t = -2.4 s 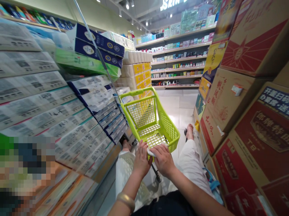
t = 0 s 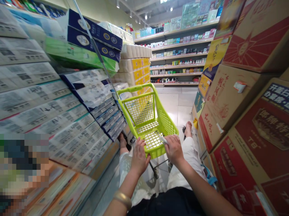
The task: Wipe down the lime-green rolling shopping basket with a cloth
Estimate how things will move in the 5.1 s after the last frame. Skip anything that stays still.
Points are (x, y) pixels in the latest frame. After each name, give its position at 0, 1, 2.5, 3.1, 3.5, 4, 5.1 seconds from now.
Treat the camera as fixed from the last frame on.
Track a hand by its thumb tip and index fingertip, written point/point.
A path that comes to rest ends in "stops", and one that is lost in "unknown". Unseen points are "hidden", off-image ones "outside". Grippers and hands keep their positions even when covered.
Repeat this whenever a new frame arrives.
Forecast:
small white cloth: (164, 140) (153, 147) (167, 139) (169, 141) (161, 147) (154, 151) (161, 148)
right hand: (166, 143)/(162, 139) (156, 151)/(150, 147) (170, 144)/(165, 138) (171, 145)/(167, 138) (163, 151)/(156, 145) (155, 152)/(151, 149) (159, 147)/(158, 148)

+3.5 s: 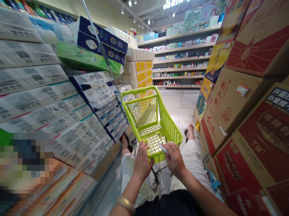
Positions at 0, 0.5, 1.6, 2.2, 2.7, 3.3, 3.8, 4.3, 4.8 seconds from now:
small white cloth: (164, 148) (157, 151) (164, 149) (165, 148) (167, 147) (171, 144) (164, 147) (150, 155) (154, 153)
right hand: (167, 152)/(160, 145) (158, 153)/(155, 150) (163, 148)/(162, 149) (163, 147)/(162, 148) (164, 145)/(163, 147) (169, 141)/(168, 144) (164, 145)/(163, 147) (150, 156)/(148, 155) (154, 152)/(152, 152)

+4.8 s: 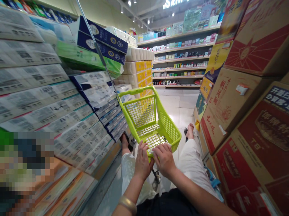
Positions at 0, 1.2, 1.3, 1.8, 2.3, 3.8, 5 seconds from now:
small white cloth: (155, 152) (165, 143) (157, 149) (169, 141) (157, 146) (162, 141) (157, 145)
left hand: (150, 156)/(149, 148) (149, 157)/(150, 149) (150, 157)/(149, 149) (150, 156)/(150, 147) (145, 153)/(146, 144) (144, 154)/(145, 145) (147, 153)/(147, 145)
right hand: (155, 151)/(153, 151) (165, 145)/(162, 144) (157, 151)/(154, 150) (169, 141)/(167, 140) (158, 148)/(154, 146) (163, 142)/(160, 141) (157, 147)/(154, 146)

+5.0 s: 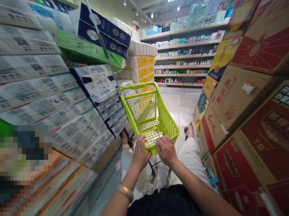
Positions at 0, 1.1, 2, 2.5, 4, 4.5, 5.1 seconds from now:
small white cloth: (157, 142) (155, 142) (160, 134) (151, 137) (158, 126) stops
left hand: (147, 150)/(148, 142) (148, 149)/(148, 141) (140, 142)/(141, 133) (143, 146)/(143, 130) (145, 150)/(144, 142) (146, 150)/(144, 142) (152, 147)/(151, 144)
right hand: (157, 144)/(155, 142) (155, 143)/(153, 143) (161, 136)/(159, 135) (153, 138)/(149, 138) (152, 136)/(152, 139) (151, 134)/(151, 137) (150, 137)/(150, 141)

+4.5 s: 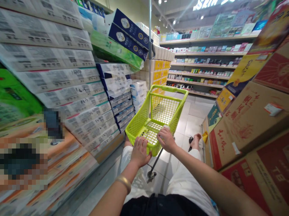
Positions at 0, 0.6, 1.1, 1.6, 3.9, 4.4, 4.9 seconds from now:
small white cloth: (166, 128) (165, 130) (168, 128) (168, 125) (166, 131) (169, 127) (166, 134)
left hand: (150, 150)/(149, 142) (157, 149)/(156, 146) (156, 149)/(154, 150) (155, 150)/(153, 150) (163, 157)/(148, 120) (159, 155)/(158, 151) (156, 154)/(157, 150)
right hand: (158, 136)/(158, 139) (156, 139)/(156, 142) (159, 135)/(158, 138) (159, 133)/(159, 136) (155, 140)/(155, 144) (160, 135)/(161, 138) (156, 143)/(156, 146)

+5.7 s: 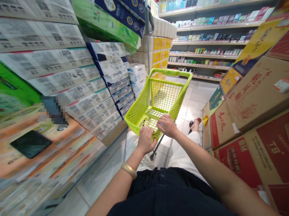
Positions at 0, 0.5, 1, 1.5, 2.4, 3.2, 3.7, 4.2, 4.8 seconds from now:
lime-green rolling shopping basket: (158, 103) (158, 103) (157, 103) (158, 104) (157, 103) (158, 104) (163, 104) (169, 103) (173, 103)
small white cloth: (165, 116) (165, 120) (169, 114) (171, 110) (168, 113) (171, 110) (168, 113) (165, 112) (160, 113)
left hand: (154, 139)/(154, 135) (155, 139)/(155, 135) (156, 138)/(156, 134) (156, 138)/(156, 134) (155, 138)/(155, 134) (157, 136)/(155, 133) (150, 128)/(149, 132) (147, 124)/(145, 128) (155, 122)/(156, 115)
right hand: (157, 123)/(158, 126) (154, 129)/(154, 131) (160, 120)/(159, 123) (162, 115)/(162, 119) (159, 120)/(157, 123) (162, 115)/(162, 118) (159, 117)/(157, 119) (164, 114)/(163, 115) (159, 115)/(157, 113)

